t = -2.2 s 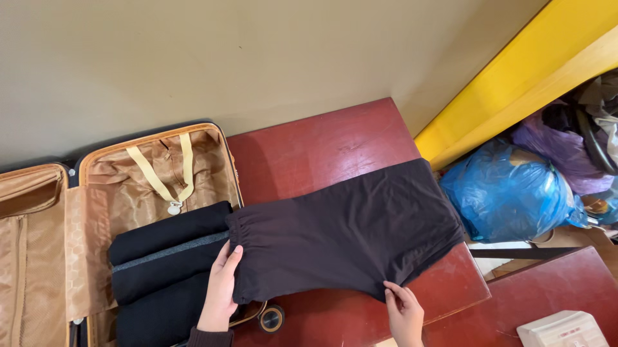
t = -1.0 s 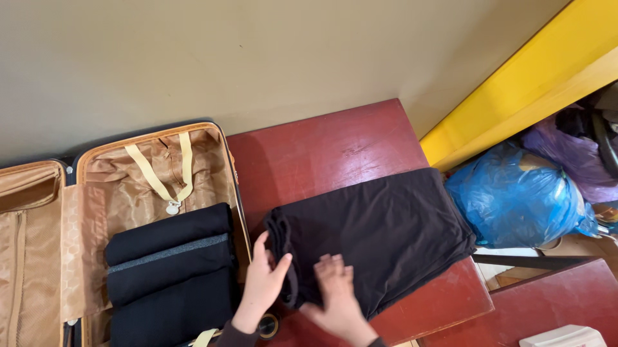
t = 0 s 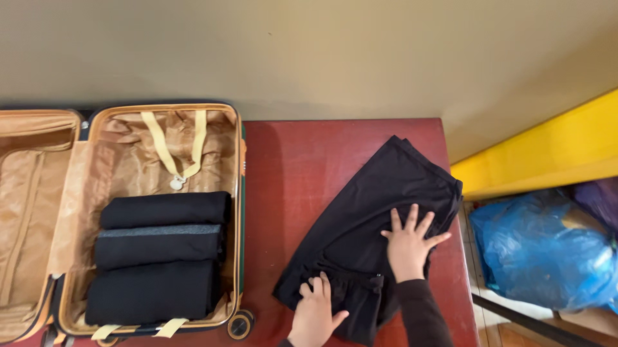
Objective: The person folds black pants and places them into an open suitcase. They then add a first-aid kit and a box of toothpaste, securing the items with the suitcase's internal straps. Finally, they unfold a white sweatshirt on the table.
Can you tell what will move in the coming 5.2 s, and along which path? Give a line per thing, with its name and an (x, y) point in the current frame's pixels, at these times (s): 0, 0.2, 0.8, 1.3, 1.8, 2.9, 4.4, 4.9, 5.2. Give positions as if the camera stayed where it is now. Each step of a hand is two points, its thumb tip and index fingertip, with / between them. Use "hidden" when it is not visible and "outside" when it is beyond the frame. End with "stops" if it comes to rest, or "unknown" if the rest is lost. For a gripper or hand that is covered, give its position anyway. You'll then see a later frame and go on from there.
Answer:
black pants: (372, 239) (357, 239) (353, 230) (342, 215) (345, 230) (345, 217) (342, 236) stops
left hand: (346, 315)/(321, 274) (348, 325)/(325, 290) (333, 331)/(321, 289) (324, 255)/(316, 219) (322, 277)/(316, 246) (328, 220)/(318, 189) (301, 331)/(297, 316) (299, 346)/(300, 322) outside/(324, 339)
right hand: (385, 233)/(396, 209) (358, 236)/(356, 207) (357, 229)/(357, 204) (330, 231)/(339, 201) (347, 263)/(364, 237) (350, 223)/(362, 191) (383, 332)/(382, 312) outside/(375, 328) outside/(375, 328)

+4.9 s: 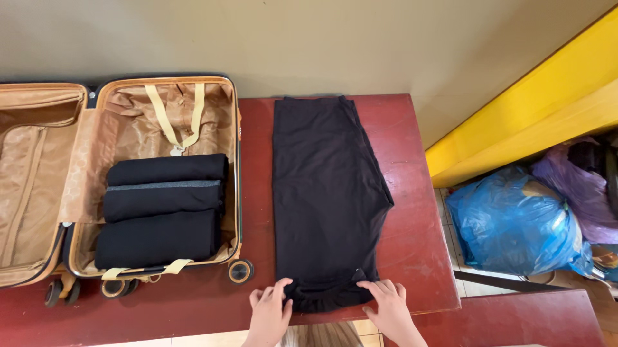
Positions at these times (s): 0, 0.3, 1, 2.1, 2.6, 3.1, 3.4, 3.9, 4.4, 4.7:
black pants: (328, 204) (328, 205) (327, 206) (326, 207) (328, 203) (326, 212) (327, 211) (331, 237) (328, 224) (326, 233)
left hand: (289, 303)/(289, 280) (303, 316)/(312, 293) (284, 278)/(280, 266) (311, 287)/(303, 266) (305, 279)/(310, 249) (303, 273)/(300, 250) (311, 283)/(305, 248) (303, 302)/(302, 274) (309, 281)/(303, 245) (297, 283)/(303, 252)
right hand: (365, 308)/(359, 281) (366, 302)/(359, 282) (358, 271)/(363, 256) (332, 277)/(334, 256) (337, 277)/(328, 250) (339, 267)/(333, 248) (333, 279)/(325, 249) (340, 293)/(326, 265) (331, 274)/(322, 245) (338, 275)/(322, 247)

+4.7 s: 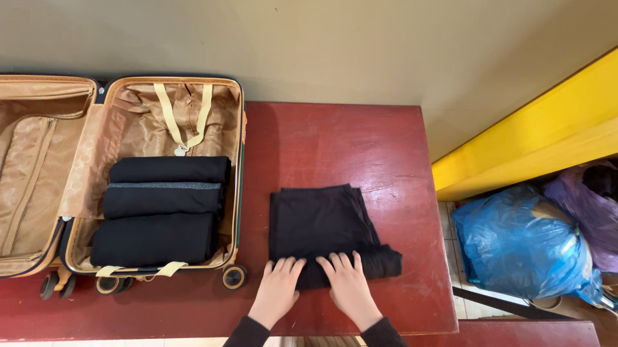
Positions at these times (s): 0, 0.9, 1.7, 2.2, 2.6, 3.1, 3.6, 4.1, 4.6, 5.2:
black pants: (326, 243) (322, 246) (328, 252) (327, 247) (329, 243) (335, 238) (332, 254) (328, 257) (314, 241) (155, 147)
left hand: (295, 293)/(302, 261) (307, 287)/(302, 257) (295, 262)/(282, 241) (285, 260)/(265, 238) (293, 265)/(283, 235) (296, 271)/(277, 236) (306, 274)/(309, 241) (292, 258)/(261, 242) (266, 246)/(250, 212) (93, 142)/(79, 112)
right hand: (336, 286)/(322, 257) (327, 267)/(321, 258) (306, 277)/(316, 248) (310, 255)/(321, 239) (307, 240)/(313, 227) (300, 247)/(311, 225) (328, 255)/(335, 235) (369, 247)/(384, 240) (364, 232)/(361, 226) (221, 144)/(226, 131)

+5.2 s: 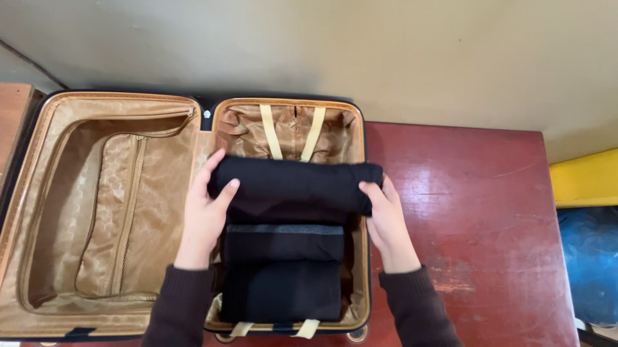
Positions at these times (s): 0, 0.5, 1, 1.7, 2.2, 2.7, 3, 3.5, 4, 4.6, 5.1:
black pants: (295, 187) (288, 171) (291, 167) (290, 184) (291, 186) (291, 212) stops
open suitcase with tan lining: (195, 214) (195, 214) (195, 214) (195, 214) (195, 214) (195, 214) (198, 209) (201, 217) (207, 222) (199, 235) (199, 235)
cream suitcase strap with buckle: (292, 145) (292, 145) (292, 145) (292, 145) (292, 145) (292, 145) (292, 145) (292, 145) (292, 145) (287, 181) (285, 135)
left hand: (238, 184)/(223, 151) (245, 170)/(240, 147) (273, 170)/(262, 143) (283, 185)/(272, 171) (284, 189)/(271, 178) (227, 195)/(206, 165) (211, 209)/(183, 179) (213, 223)/(186, 191) (229, 215)/(200, 181) (281, 196)/(276, 197) (262, 133)/(273, 134)
right hand: (363, 185)/(362, 167) (338, 179)/(358, 160) (323, 178)/(324, 155) (320, 201)/(311, 179) (320, 203)/(312, 182) (359, 221)/(375, 192) (361, 240)/(366, 212) (364, 255)/(371, 228) (358, 265)/(371, 231) (354, 273)/(358, 235) (300, 247)/(310, 215)

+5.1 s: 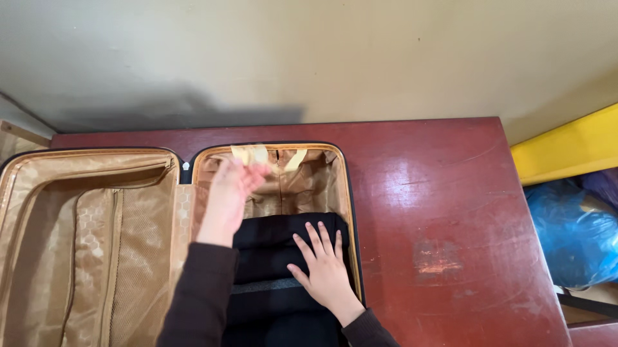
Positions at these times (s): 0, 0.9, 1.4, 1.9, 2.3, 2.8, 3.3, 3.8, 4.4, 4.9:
black pants: (278, 230) (278, 230) (278, 230) (278, 230) (278, 230) (278, 230) (276, 242) (278, 244) (286, 239) (286, 239)
cream suitcase strap with buckle: (259, 158) (273, 153) stops
left hand: (236, 157)/(247, 156) (274, 274)/(269, 246) (255, 294)/(240, 262) (240, 317)/(223, 301) (241, 322)/(221, 297) (241, 293)/(230, 273) (259, 261)/(237, 229) (272, 268)/(262, 240) (254, 315)/(223, 283) (257, 311)/(233, 280)
right hand: (288, 266)/(295, 232) (286, 299)/(297, 261) (290, 317)/(298, 286) (315, 334)/(341, 289) (319, 320)/(350, 279) (318, 277)/(343, 249) (308, 254)/(316, 226) (310, 268)/(318, 244) (330, 327)/(349, 290) (322, 329)/(343, 288)

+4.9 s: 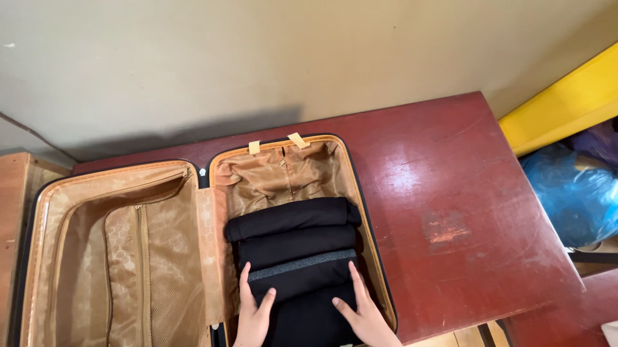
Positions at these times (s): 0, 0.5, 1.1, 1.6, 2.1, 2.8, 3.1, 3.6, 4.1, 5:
left hand: (272, 288)/(246, 263) (340, 332)/(334, 282) (347, 332)/(366, 304) outside/(450, 337) outside outside outside outside/(594, 346) outside/(590, 339) outside/(536, 314)
right hand: (335, 300)/(352, 261) (334, 311)/(338, 278) (343, 344)/(341, 325) outside/(414, 333) outside outside outside outside outside outside

